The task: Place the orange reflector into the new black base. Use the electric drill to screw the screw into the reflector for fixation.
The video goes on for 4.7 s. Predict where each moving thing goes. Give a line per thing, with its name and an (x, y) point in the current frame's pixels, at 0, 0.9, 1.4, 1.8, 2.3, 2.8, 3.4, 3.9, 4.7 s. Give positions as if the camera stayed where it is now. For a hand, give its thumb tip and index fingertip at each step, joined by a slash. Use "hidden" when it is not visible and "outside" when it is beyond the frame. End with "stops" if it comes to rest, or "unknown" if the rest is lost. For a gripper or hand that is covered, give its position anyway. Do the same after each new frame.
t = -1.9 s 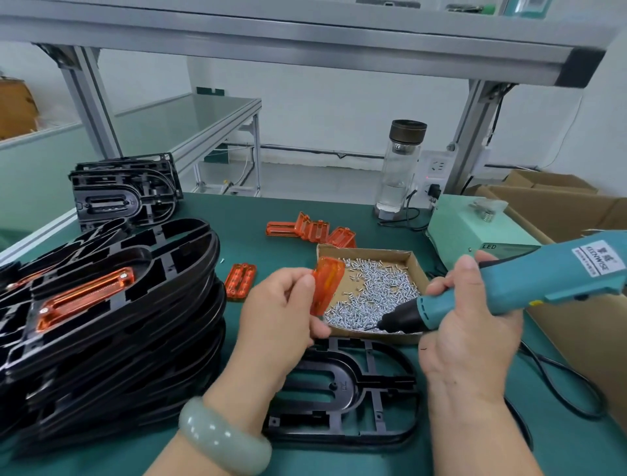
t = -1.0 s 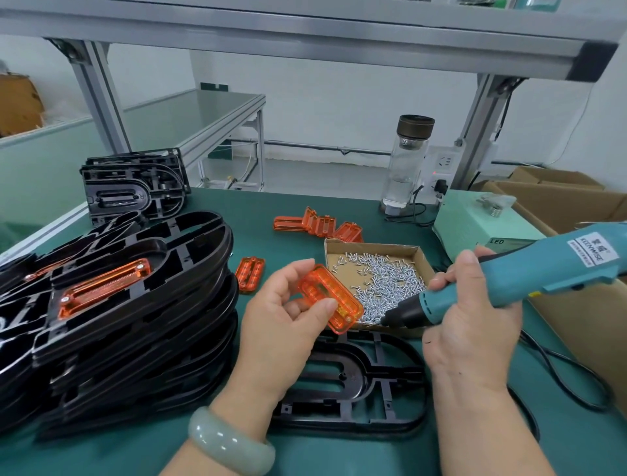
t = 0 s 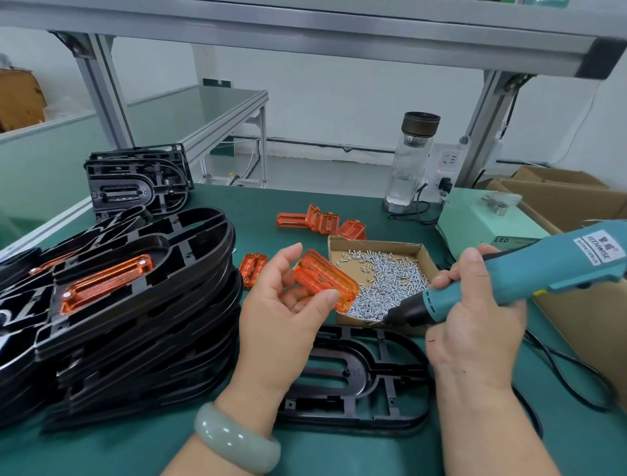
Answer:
orange reflector: (326, 281) (329, 328) (332, 359) (326, 366) (327, 368) (331, 370) (332, 375) (323, 375) (323, 375)
left hand: (334, 294)/(309, 249) (329, 304)/(326, 301) (335, 333)/(325, 330) (327, 335)/(314, 311) (329, 337)/(309, 318) (328, 346)/(330, 349) (329, 356)/(335, 349) (361, 281)/(365, 290) (342, 282)/(361, 280)
right hand: (468, 247)/(481, 249) (466, 247)/(479, 248) (463, 246)/(479, 248) (461, 245)/(474, 248) (463, 248)/(474, 247) (463, 248)/(475, 249) (461, 247)/(473, 250) (465, 247)/(475, 248) (454, 248)/(463, 247)

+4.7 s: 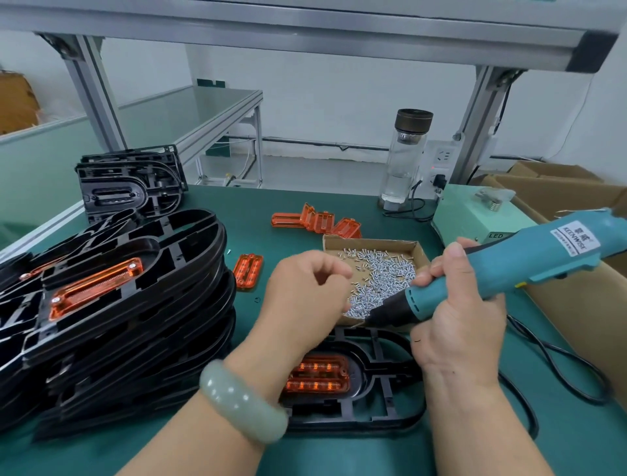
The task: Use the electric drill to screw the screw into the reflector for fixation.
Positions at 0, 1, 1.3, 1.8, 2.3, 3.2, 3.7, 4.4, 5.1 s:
teal electric screwdriver: (498, 268) (471, 287) (466, 288) (466, 286) (475, 284) (463, 256) (441, 247) (408, 228) (414, 228)
orange reflector: (315, 374) (315, 374) (315, 374) (315, 374) (315, 374) (329, 372) stops
small silver screw: hidden hidden (323, 316) (328, 318) (328, 322) (350, 366) (346, 370) (342, 364) (343, 364)
left hand: (336, 281)/(354, 279) (307, 306)/(320, 308) (314, 314)/(324, 308) (320, 317)/(330, 321) (317, 313)/(328, 307) (332, 354)/(340, 344) stops
right hand: (447, 245)/(456, 244) (455, 247)/(451, 263) (449, 247)/(447, 264) (445, 248)/(446, 260) (459, 246)/(458, 256) (412, 250)/(416, 243) (381, 254)/(390, 245) (340, 273)/(334, 251) (344, 276)/(341, 245)

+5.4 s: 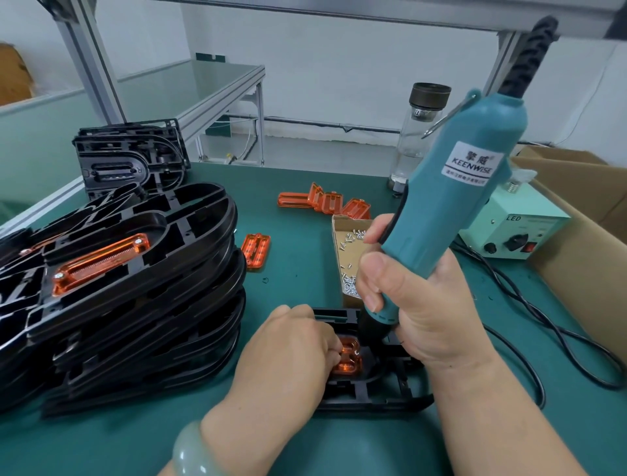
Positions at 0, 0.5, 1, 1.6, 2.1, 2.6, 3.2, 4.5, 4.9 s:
teal electric screwdriver: (441, 203) (463, 216) (473, 217) (494, 225) (501, 231) (500, 234) (495, 232) (475, 260) (478, 267)
left hand: (343, 332)/(347, 327) (342, 335)/(346, 329) (340, 333)/(346, 329) (344, 339)/(350, 330) (363, 285)/(368, 272) (375, 279)/(375, 278) (390, 253)/(391, 259) (320, 284)/(325, 267) (335, 288)/(334, 276)
right hand: (361, 259)/(366, 239) (367, 265)/(368, 235) (387, 260)/(387, 235) (413, 234)/(423, 216) (437, 237)/(438, 219) (440, 237)/(440, 219) (439, 237)/(435, 223) (451, 235)/(449, 231) (459, 231)/(460, 235)

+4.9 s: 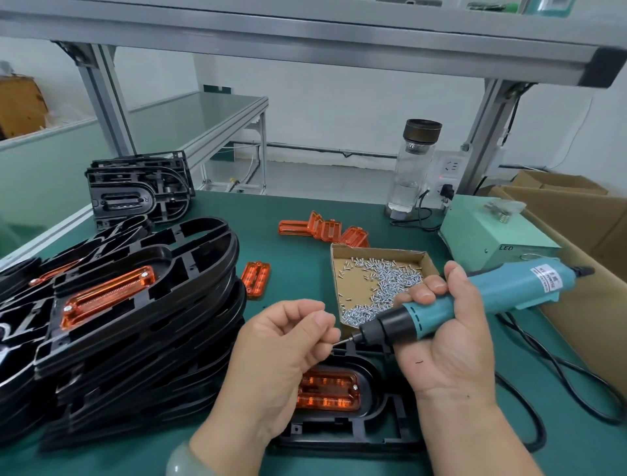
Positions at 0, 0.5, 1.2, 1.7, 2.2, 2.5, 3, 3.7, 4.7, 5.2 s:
teal electric screwdriver: (470, 299) (472, 308) (469, 307) (475, 303) (485, 302) (491, 299) (484, 290) (461, 276) (399, 248) (400, 248)
orange reflector: (326, 390) (326, 390) (326, 390) (326, 390) (326, 390) (326, 390) (349, 392) (359, 390) stops
black plastic base: (350, 398) (350, 398) (350, 398) (350, 398) (350, 398) (350, 398) (372, 400) (375, 399) (368, 405) (368, 403)
small silver screw: (355, 387) (355, 387) (355, 387) (355, 387) (355, 387) (355, 387) (378, 385) (389, 387) hidden hidden
small silver screw: (334, 344) (348, 326) (344, 331) (345, 330) (347, 331) (349, 332) (344, 357) (339, 381) (332, 387) (331, 390)
left hand: (331, 321)/(331, 308) (336, 327)/(352, 334) (337, 327)/(349, 331) (338, 324)/(347, 338) (337, 325)/(349, 310) (310, 337)/(336, 305) (334, 387)/(334, 327) (339, 393)/(339, 322) (345, 397)/(366, 365) (343, 395)/(352, 356)
right hand: (450, 264)/(452, 268) (469, 264)/(467, 280) (461, 266)/(460, 279) (458, 262)/(461, 275) (469, 260)/(473, 275) (473, 260)/(477, 273) (444, 264)/(450, 260) (405, 270)/(414, 260) (331, 289)/(333, 266) (333, 290)/(332, 255)

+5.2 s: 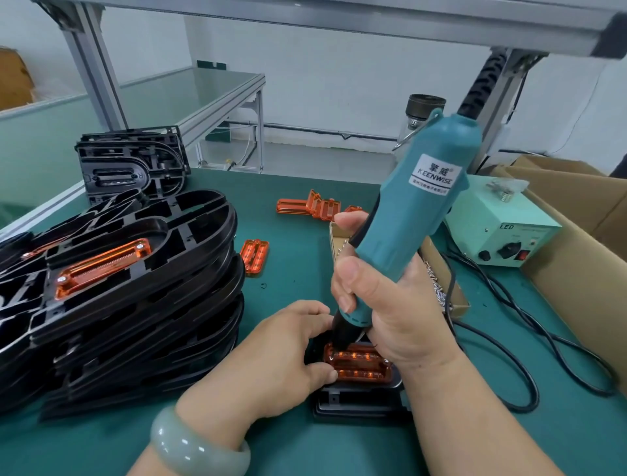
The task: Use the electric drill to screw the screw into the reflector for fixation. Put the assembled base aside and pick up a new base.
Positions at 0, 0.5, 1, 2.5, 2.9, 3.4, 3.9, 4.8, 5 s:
teal electric screwdriver: (404, 218) (415, 224) (477, 221) (507, 273) (494, 272) (488, 272) (478, 273) hidden hidden
orange reflector: (358, 363) (357, 363) (357, 361) (269, 236) (124, 257) (20, 272) outside hidden hidden
black plastic base: (367, 374) (368, 374) (373, 371) (312, 231) (170, 243) (66, 252) (1, 258) hidden hidden
small silver screw: hidden hidden (386, 359) (309, 201) hidden hidden hidden hidden hidden
small silver screw: (331, 359) (332, 360) (332, 357) (241, 273) hidden hidden hidden hidden hidden
left hand: (342, 368)/(351, 331) (343, 364)/(351, 317) (341, 361)/(346, 303) (256, 196)/(265, 185) unknown
right hand: (334, 261)/(333, 225) (338, 269)/(340, 242) (397, 242)/(399, 216) (482, 236)/(486, 249) (468, 235)/(477, 246) (465, 234)/(470, 247) (456, 235)/(461, 245) unknown

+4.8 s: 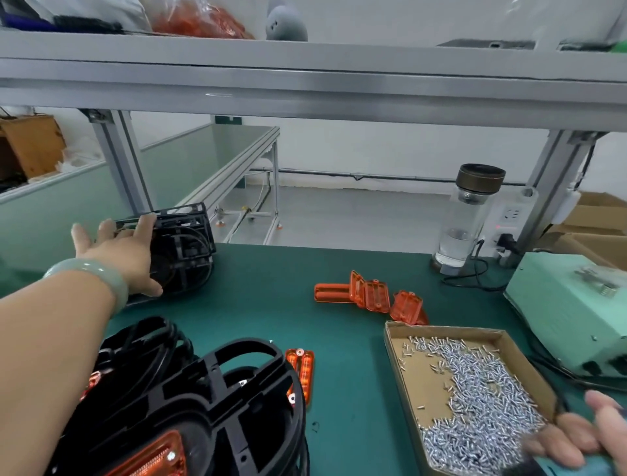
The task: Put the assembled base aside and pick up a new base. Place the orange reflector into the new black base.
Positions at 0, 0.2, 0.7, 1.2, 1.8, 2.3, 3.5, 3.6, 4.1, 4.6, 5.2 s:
black plastic base: hidden hidden hidden hidden (374, 218) outside outside stops
orange reflector: (407, 307) (407, 307) (407, 307) (407, 307) (407, 307) (407, 307) (407, 307) (407, 305) (409, 296) (425, 344) (434, 436)

